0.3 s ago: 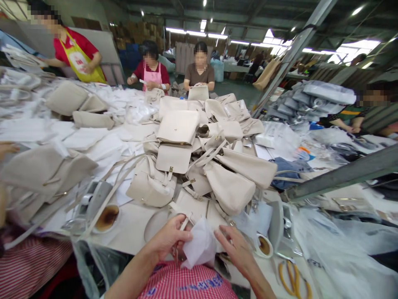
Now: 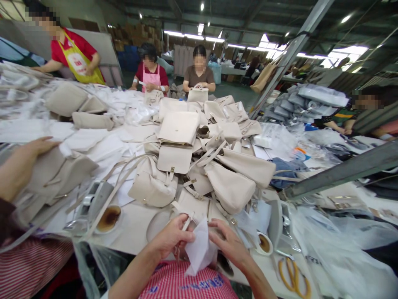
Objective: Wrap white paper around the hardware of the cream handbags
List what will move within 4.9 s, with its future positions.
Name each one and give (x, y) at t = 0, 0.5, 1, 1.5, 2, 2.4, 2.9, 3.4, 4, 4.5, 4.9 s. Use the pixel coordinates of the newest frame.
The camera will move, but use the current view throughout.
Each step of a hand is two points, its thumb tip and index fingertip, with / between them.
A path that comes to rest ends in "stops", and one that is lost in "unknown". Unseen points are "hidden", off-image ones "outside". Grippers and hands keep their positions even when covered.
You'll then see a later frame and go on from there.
cream handbag: (198, 218) (200, 219) (202, 218) (196, 229) (194, 228) (195, 230) (202, 227) (210, 222) (208, 237) (208, 260) (206, 262)
white paper sheet: (199, 248) (196, 239) (196, 239) (190, 250) (178, 248) (175, 251) (186, 234) (200, 241) (201, 264) (196, 297) outside
left hand: (197, 241)/(192, 227) (194, 234)/(185, 224) (198, 234)/(193, 222) (172, 258)/(179, 242) (172, 258)/(168, 239) (171, 259)/(170, 247) (187, 238)/(182, 232) (200, 238)/(193, 235) (197, 260)/(192, 255) outside/(188, 277) outside/(189, 286)
right hand: (209, 232)/(208, 226) (223, 228)/(219, 228) (205, 228)/(194, 228) (193, 248)/(191, 244) (182, 248)/(176, 254) (181, 247)/(176, 249) (192, 228)/(189, 234) (203, 238)/(197, 240) (201, 251)/(197, 260) (198, 277)/(192, 278) (192, 294)/(188, 280)

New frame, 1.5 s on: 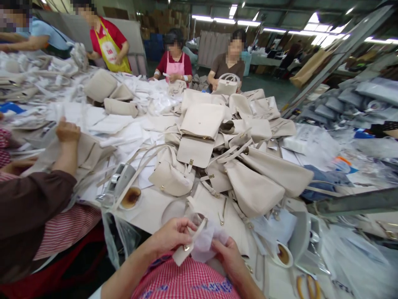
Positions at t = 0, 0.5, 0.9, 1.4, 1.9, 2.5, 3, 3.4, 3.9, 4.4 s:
cream handbag: (215, 223) (212, 221) (213, 223) (219, 222) (226, 218) (223, 232) (222, 254) (220, 255) stops
white paper sheet: (206, 241) (194, 236) (191, 238) (202, 225) (215, 235) (213, 256) (206, 284) (207, 287) (202, 287) (211, 295)
left hand: (190, 245)/(196, 232) (188, 244)/(184, 226) (187, 245)/(185, 233) (203, 229)/(198, 222) (215, 231)/(207, 227) (209, 251)/(203, 245) (206, 291)/(199, 264) (205, 293)/(199, 272) (198, 292)/(191, 280) outside/(200, 298)
right hand: (209, 240)/(206, 235) (199, 238)/(191, 241) (199, 236)/(192, 237) (209, 220)/(204, 225) (218, 233)/(212, 233) (215, 244)/(209, 251) (210, 267)/(203, 266) (203, 280)/(199, 267) (204, 278)/(204, 268) (206, 277)/(205, 271)

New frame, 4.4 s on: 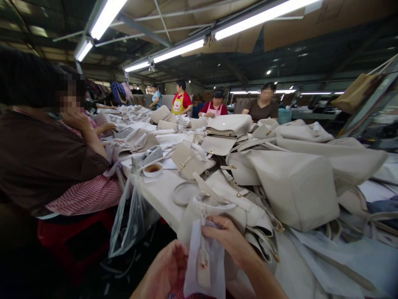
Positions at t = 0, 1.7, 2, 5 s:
white paper sheet: (205, 262) (214, 250) (203, 249) (205, 243)
left hand: (177, 247)/(190, 259) (207, 223)/(207, 219) (204, 230)/(201, 231) (210, 228)/(206, 228)
right hand: (203, 230)/(204, 232) (216, 279)/(212, 255) unknown

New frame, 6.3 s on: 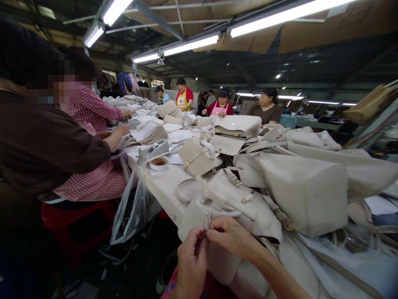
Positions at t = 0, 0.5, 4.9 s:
cream handbag: (227, 216) (226, 217) (280, 189)
white paper sheet: (205, 239) (202, 263) hidden
left hand: (208, 237)/(208, 233) (205, 231)/(199, 236) unknown
right hand: (211, 234)/(218, 242) (206, 232)/(208, 241) (245, 182)/(241, 179)

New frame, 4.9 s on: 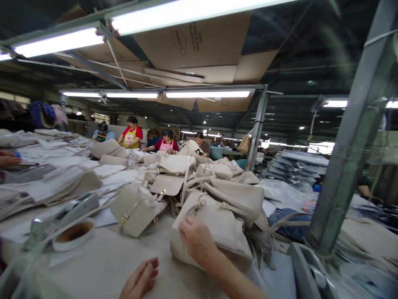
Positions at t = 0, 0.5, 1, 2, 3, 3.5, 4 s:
cream handbag: (211, 231) (208, 236) (197, 272) (177, 263) (168, 240) (157, 245) (169, 236)
right hand: (184, 234)/(181, 231) (164, 280)/(164, 278) (253, 262)/(241, 263) unknown

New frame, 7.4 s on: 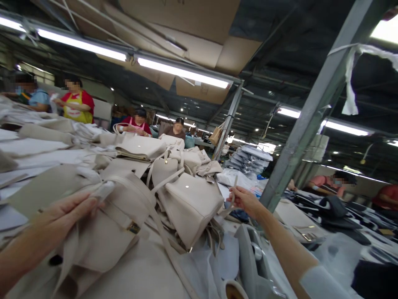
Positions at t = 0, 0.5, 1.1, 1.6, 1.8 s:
cream handbag: (106, 228) (91, 244) (86, 252) (75, 257) (82, 253)
short cream strap: (233, 193) (124, 226) (125, 209) (116, 208) (129, 236)
left hand: (98, 198)/(98, 207) (92, 208)/(91, 215) (93, 214)/(91, 225) (94, 220)/(91, 228) (88, 215)/(88, 217)
right hand: (231, 188)/(229, 192) (179, 202)/(172, 208) (159, 202)/(160, 202) (99, 222)/(93, 219) (122, 222)/(121, 235)

